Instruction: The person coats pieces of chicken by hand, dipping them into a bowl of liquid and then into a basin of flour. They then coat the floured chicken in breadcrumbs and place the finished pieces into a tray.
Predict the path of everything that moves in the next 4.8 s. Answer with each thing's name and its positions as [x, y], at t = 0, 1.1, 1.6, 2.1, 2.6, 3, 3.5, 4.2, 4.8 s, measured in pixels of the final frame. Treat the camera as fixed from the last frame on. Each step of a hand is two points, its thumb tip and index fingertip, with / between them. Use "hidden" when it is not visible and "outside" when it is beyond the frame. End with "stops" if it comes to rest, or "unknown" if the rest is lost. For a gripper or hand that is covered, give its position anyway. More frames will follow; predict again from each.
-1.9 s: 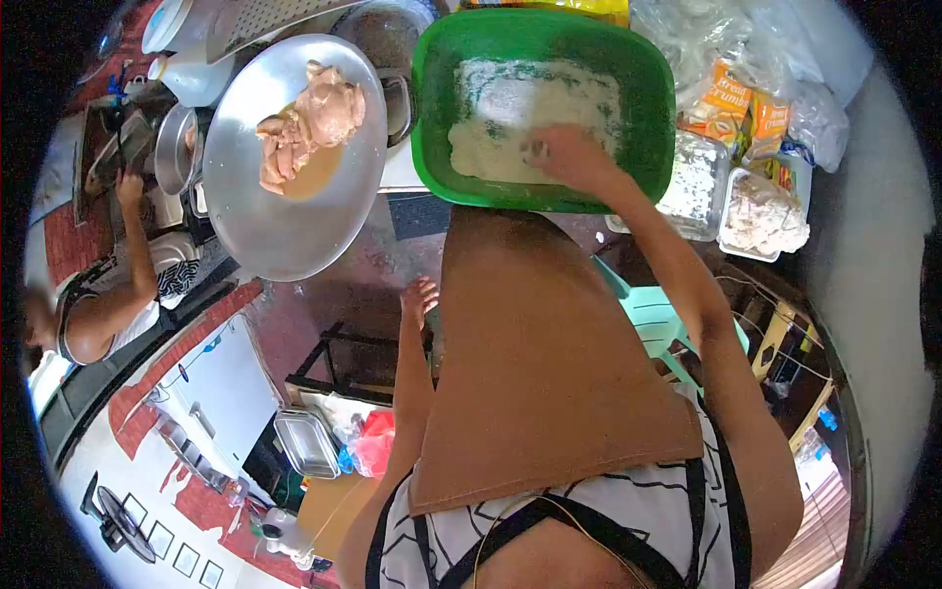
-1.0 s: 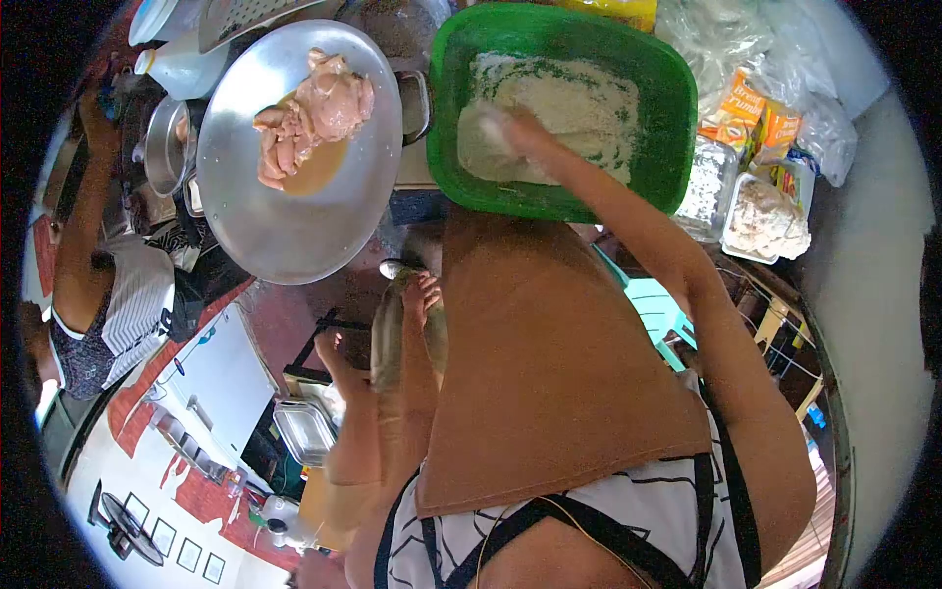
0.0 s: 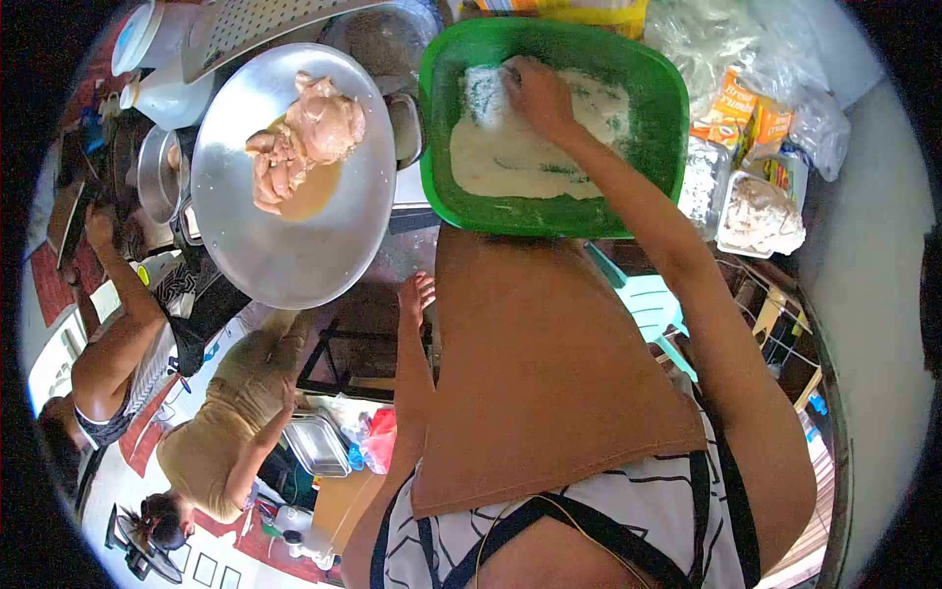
flour-coated chicken piece: [509, 97] [529, 104] [526, 110] [527, 133] [515, 120] [508, 122] [553, 108] [546, 127] [534, 124]
right hand: [506, 74]/[514, 67] [537, 76]/[554, 69] [536, 98]/[549, 84] [522, 145]/[527, 123] [510, 102]/[526, 103] [505, 92]/[516, 92] [548, 84]/[558, 84] [544, 98]/[563, 93] [537, 87]/[562, 84]

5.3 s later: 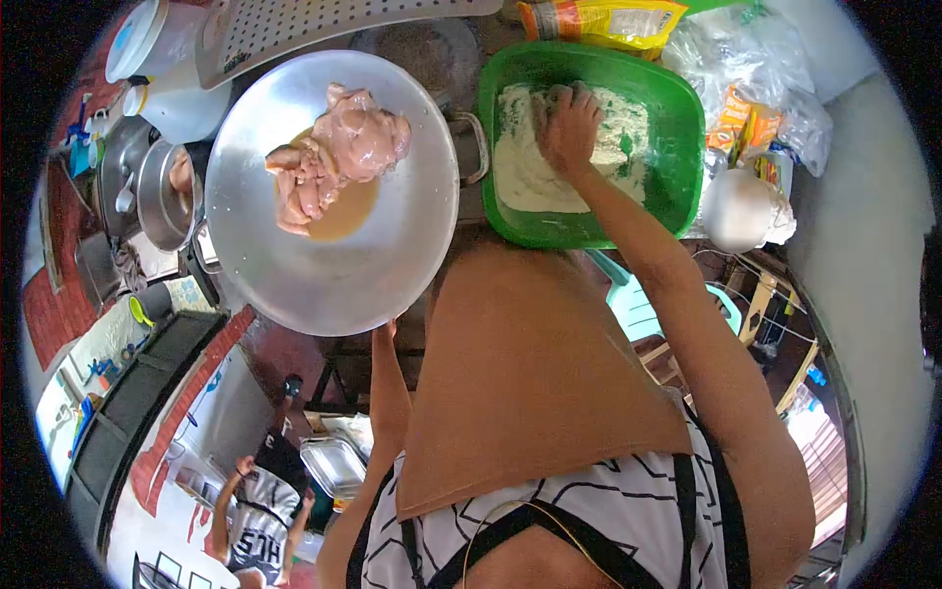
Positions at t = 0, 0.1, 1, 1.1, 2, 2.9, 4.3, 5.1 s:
flour-coated chicken piece: [553, 130] [550, 128] [559, 156] [557, 157] [585, 105] [523, 189] [520, 172] [576, 150]
left hand: [384, 295]/[391, 292] [385, 297]/[392, 295] [376, 267]/[383, 265] [377, 269]/[385, 268] [387, 283]/[395, 281] [310, 379]/[307, 374] [415, 285]/[422, 282] [422, 285]/[430, 281]
right hand: [542, 103]/[563, 91] [540, 104]/[561, 93] [586, 170]/[589, 154] [588, 170]/[589, 154] [609, 135]/[605, 113] [518, 193]/[532, 180] [535, 149]/[524, 147] [647, 113]/[621, 117]

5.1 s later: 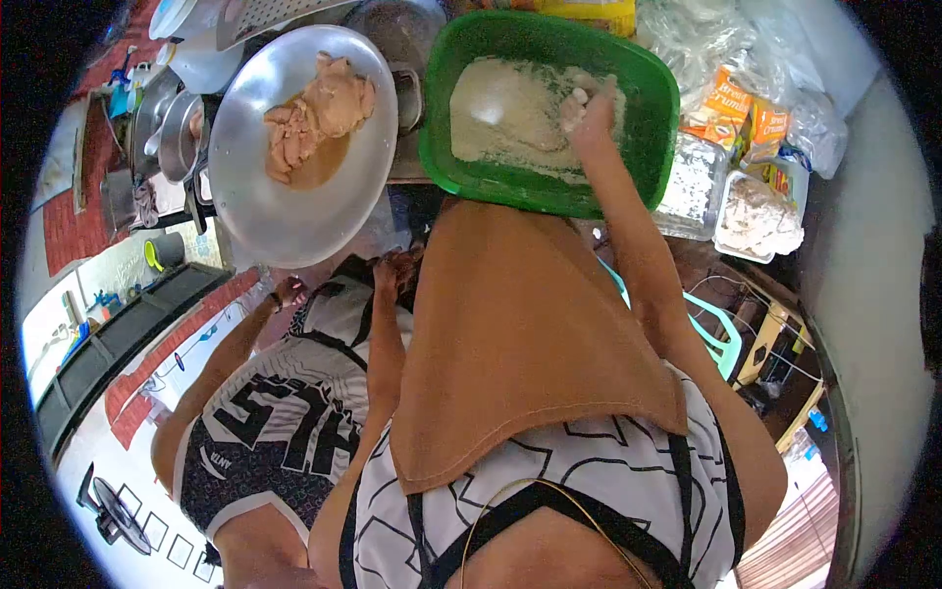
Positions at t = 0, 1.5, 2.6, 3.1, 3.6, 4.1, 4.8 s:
flour-coated chicken piece: [530, 112] [477, 78] [494, 86] [473, 104] [476, 103] [495, 82] [498, 90]
left hand: [391, 249]/[401, 248] [389, 235]/[399, 234] [396, 249]/[403, 247] [390, 255]/[398, 252] [387, 267]/[395, 266] [368, 260]/[375, 259] [366, 259]/[373, 258]
right hand: [610, 79]/[579, 81] [473, 71]/[482, 55] [535, 160]/[522, 123] [461, 99]/[467, 90] [463, 90]/[475, 87] [497, 58]/[506, 64] [502, 63]/[514, 61]

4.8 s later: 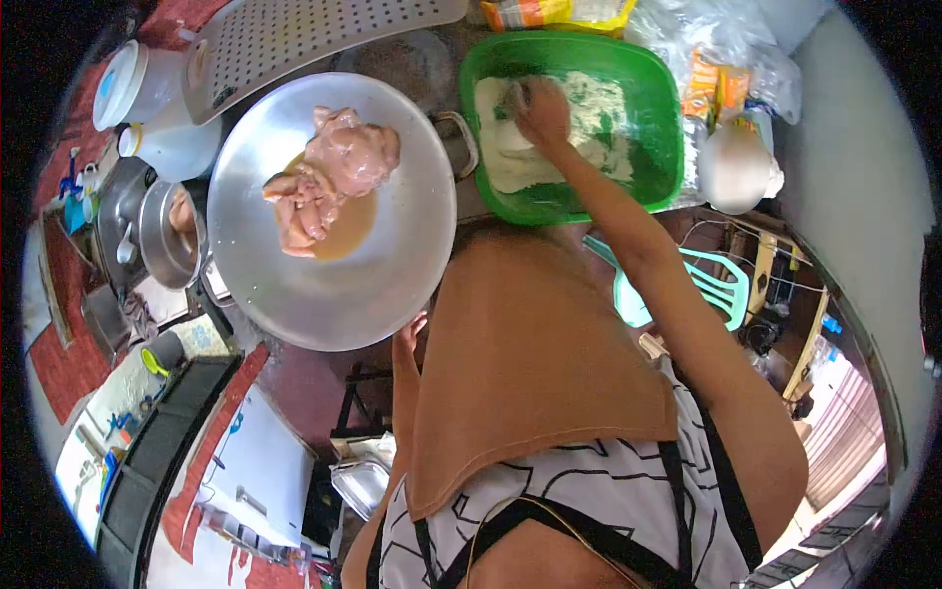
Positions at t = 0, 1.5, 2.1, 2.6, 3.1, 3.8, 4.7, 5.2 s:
flour-coated chicken piece: [521, 118] [515, 109] [548, 114] [540, 124] [513, 117] [516, 120] [527, 133] [526, 125]
left hand: [401, 308]/[406, 304] [415, 310]/[423, 308] [445, 300]/[450, 295] [475, 330]/[482, 325] [448, 323]/[454, 316] [419, 317]/[425, 310] [415, 294]/[421, 289] [420, 299]/[426, 294]
right hand: [520, 89]/[528, 85] [506, 74]/[526, 75] [541, 85]/[551, 81] [538, 120]/[540, 106] [529, 110]/[523, 92] [525, 128]/[518, 99] [549, 146]/[546, 129] [558, 136]/[556, 108]

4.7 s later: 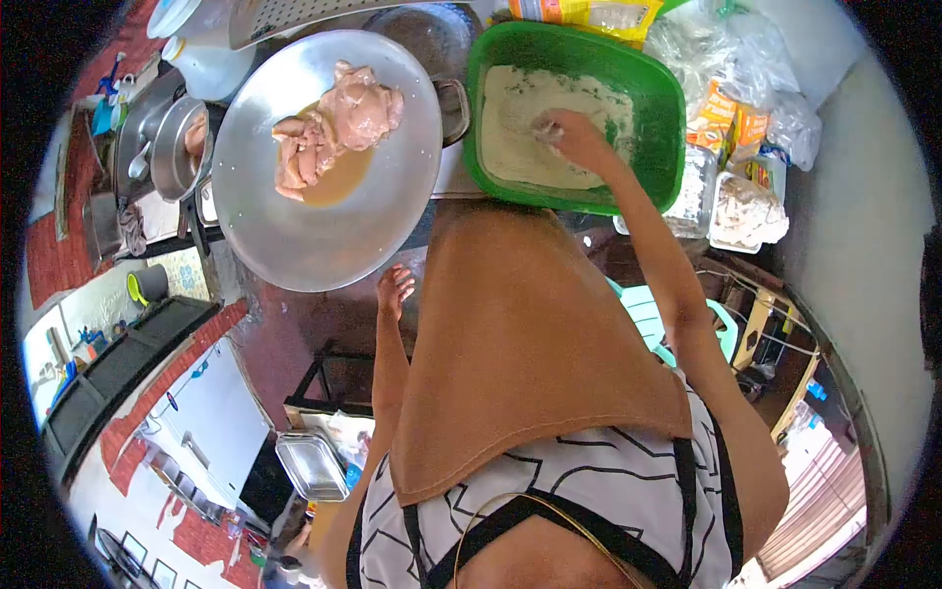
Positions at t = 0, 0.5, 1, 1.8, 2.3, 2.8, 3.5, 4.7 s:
flour-coated chicken piece: [527, 118] [530, 116] [537, 125] [539, 118] [539, 122] [511, 95] [542, 114] [541, 112]
left hand: [393, 267]/[401, 265] [397, 274]/[404, 271] [401, 271]/[407, 268] [411, 281]/[416, 278] [403, 267]/[411, 264] [406, 275]/[414, 274] [403, 306]/[413, 301] [380, 292]/[389, 290]
right hand: [546, 134]/[546, 118] [559, 132]/[563, 105] [522, 134]/[525, 97] [547, 113]/[548, 98] [543, 127]/[548, 109] [508, 79]/[523, 69] [542, 95]/[549, 77] [539, 77]/[553, 76]

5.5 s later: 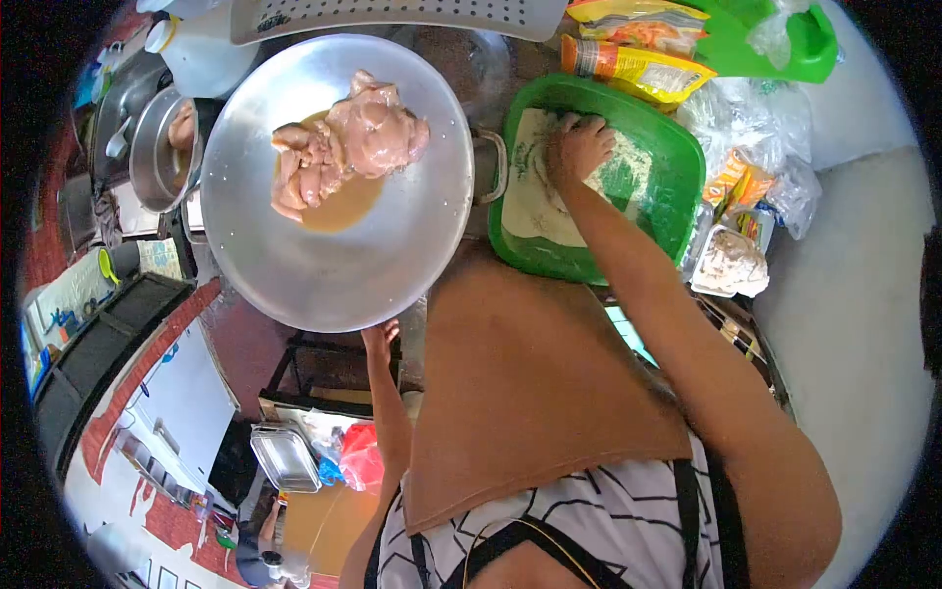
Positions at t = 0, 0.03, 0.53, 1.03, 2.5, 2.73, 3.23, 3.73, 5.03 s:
flour-coated chicken piece: [562, 153] [564, 154] [573, 167] [562, 168] [565, 179] [577, 179] [578, 170] [561, 171] [661, 197]
left hand: [373, 309]/[382, 310] [371, 307]/[379, 310] [367, 313]/[366, 307] [358, 315]/[366, 311] [316, 417]/[317, 409] [299, 395]/[303, 388] [378, 280]/[387, 281] unknown
right hand: [575, 117]/[594, 125] [576, 119]/[595, 126] [576, 138]/[597, 143] [568, 135]/[594, 137] [571, 201]/[586, 179] [584, 200]/[595, 179] [600, 201]/[601, 188] [576, 193]/[592, 174] [676, 212]/[678, 189]

